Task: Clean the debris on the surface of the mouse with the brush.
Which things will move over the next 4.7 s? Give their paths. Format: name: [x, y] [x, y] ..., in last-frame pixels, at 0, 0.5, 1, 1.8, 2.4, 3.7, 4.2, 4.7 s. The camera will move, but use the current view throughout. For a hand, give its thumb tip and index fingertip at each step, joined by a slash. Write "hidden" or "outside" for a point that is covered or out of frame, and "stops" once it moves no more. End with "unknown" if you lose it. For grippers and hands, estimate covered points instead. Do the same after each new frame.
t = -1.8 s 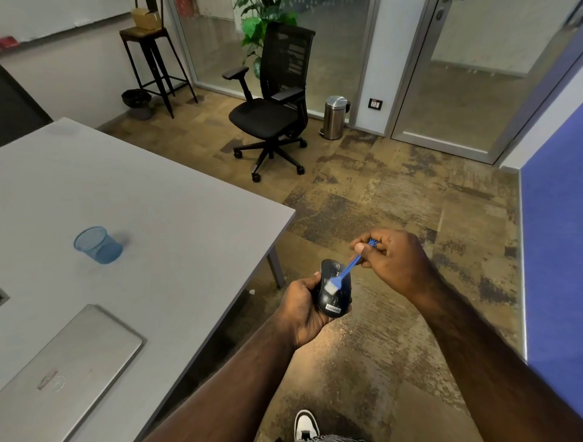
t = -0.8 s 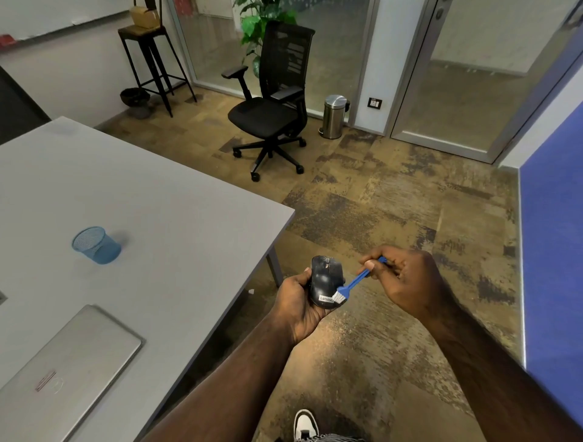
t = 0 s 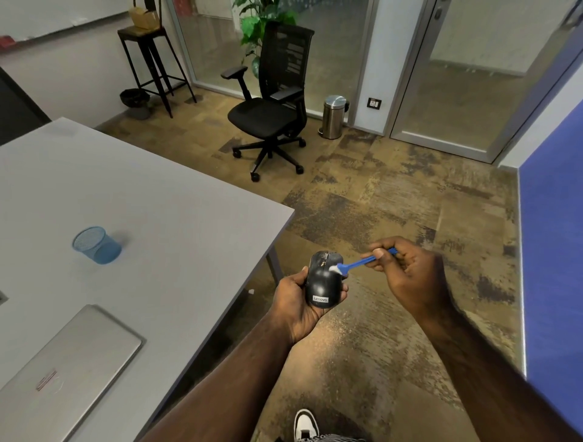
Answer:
small blue brush: [363, 262] [366, 258] [362, 249] [356, 252] [362, 240] [356, 257] [357, 279] [368, 249]
right hand: [380, 246]/[371, 240] [383, 243]/[374, 239] [378, 239]/[368, 233] [368, 234]/[361, 234] [374, 227]/[366, 226] [372, 247]/[361, 239] [369, 261]/[360, 257] [379, 242]/[370, 237]

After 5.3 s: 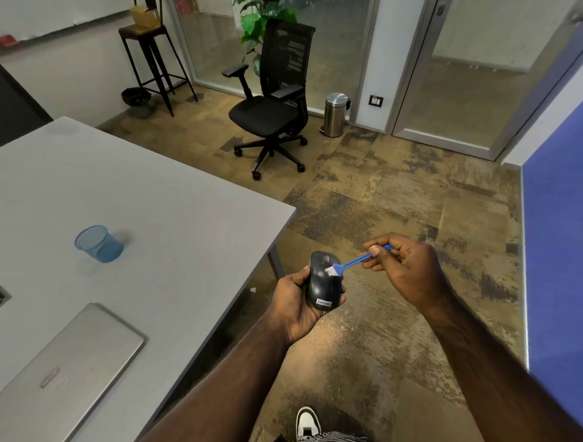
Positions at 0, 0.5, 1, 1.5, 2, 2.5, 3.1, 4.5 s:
black computer mouse: [324, 282] [325, 280] [325, 279] [323, 277] [325, 276] [322, 274] [317, 269] [317, 271]
small blue brush: [358, 260] [363, 252] [353, 263] [349, 264] [345, 274] [345, 270] [345, 269] [353, 257]
left hand: [308, 271]/[332, 274] [310, 271]/[334, 274] [309, 269]/[333, 272] [308, 266]/[330, 269] [313, 266]/[332, 267] [310, 266]/[331, 265] [306, 258]/[327, 257] [303, 261]/[329, 261]
right hand: [373, 247]/[364, 244] [378, 241]/[369, 238] [367, 244]/[358, 242] [365, 254]/[357, 254] [356, 263]/[347, 263] [362, 261]/[353, 261] [369, 264]/[359, 259] [376, 253]/[366, 248]

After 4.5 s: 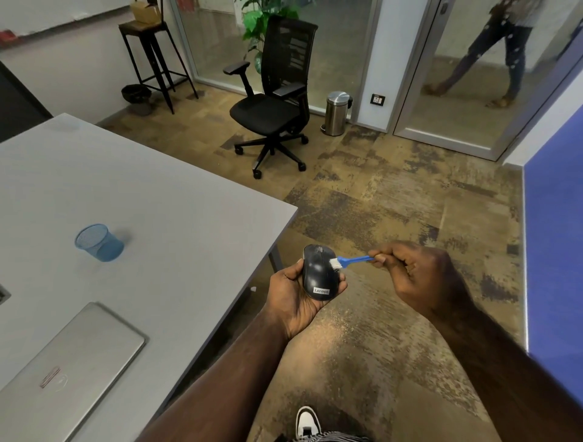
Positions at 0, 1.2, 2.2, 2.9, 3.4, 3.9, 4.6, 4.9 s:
black computer mouse: [321, 272] [332, 280] [330, 279] [330, 278] [328, 276] [330, 279] [326, 275] [325, 275]
small blue brush: [358, 260] [364, 240] [360, 253] [365, 246] [359, 275] [367, 244] [370, 248] [362, 256]
left hand: [307, 262]/[333, 263] [320, 270]/[343, 270] [317, 268]/[341, 269] [317, 267]/[343, 269] [314, 265]/[340, 265] [317, 268]/[347, 271] [314, 265]/[346, 269] [313, 264]/[344, 267]
right hand: [381, 255]/[372, 251] [384, 232]/[372, 228] [379, 244]/[368, 243] [386, 238]/[375, 235] [374, 258]/[365, 259] [389, 238]/[377, 236] [391, 239]/[378, 238] [385, 243]/[374, 244]

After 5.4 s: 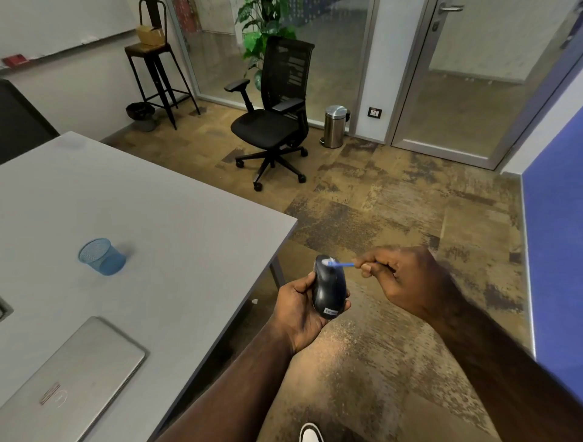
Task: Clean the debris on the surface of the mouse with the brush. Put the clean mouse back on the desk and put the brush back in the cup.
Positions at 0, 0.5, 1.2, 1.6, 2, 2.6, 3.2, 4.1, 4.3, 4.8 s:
black computer mouse: [329, 287] [328, 289] [326, 283] [326, 287] [326, 289] [324, 290] [318, 285] [300, 285] [276, 286] [203, 291]
small blue brush: [348, 264] [347, 291] [355, 294] [361, 256] [343, 262] [352, 266] [353, 285] [350, 233] [316, 238] [212, 252]
left hand: [314, 277]/[338, 277] [318, 280]/[332, 272] [313, 273]/[336, 270] [313, 277]/[341, 277] [313, 280]/[338, 280] [310, 281]/[338, 280] [307, 277]/[335, 274] [293, 279]/[317, 276] [273, 281]/[286, 275] [197, 291]/[205, 289]
right hand: [368, 264]/[356, 261] [364, 274]/[354, 276] [375, 278]/[368, 279] [386, 256]/[374, 249] [367, 263]/[353, 257] [377, 258]/[365, 254] [378, 273]/[369, 273] [368, 239]/[364, 231] [330, 249]/[321, 253] [225, 265]/[217, 271]

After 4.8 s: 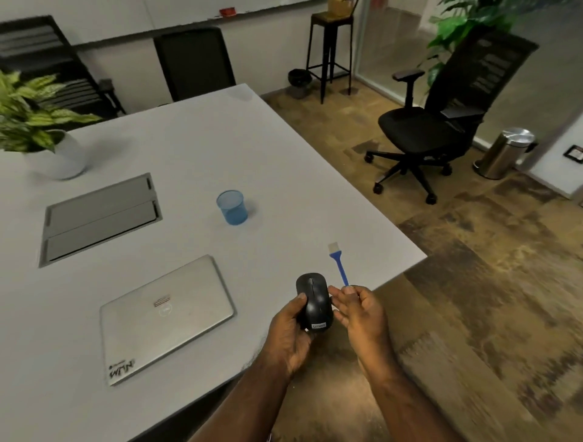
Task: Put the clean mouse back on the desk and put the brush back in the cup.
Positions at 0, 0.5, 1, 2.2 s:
black computer mouse: [314, 302] [283, 270] [275, 265] [266, 265]
small blue brush: [340, 267] [299, 244] [285, 243] [262, 210]
left hand: [308, 299]/[313, 297] [278, 270]/[279, 271] [270, 266]/[272, 269] [199, 278]/[191, 268]
right hand: [347, 288]/[336, 290] [304, 257]/[298, 259] [290, 253]/[286, 256] [273, 211]/[272, 211]

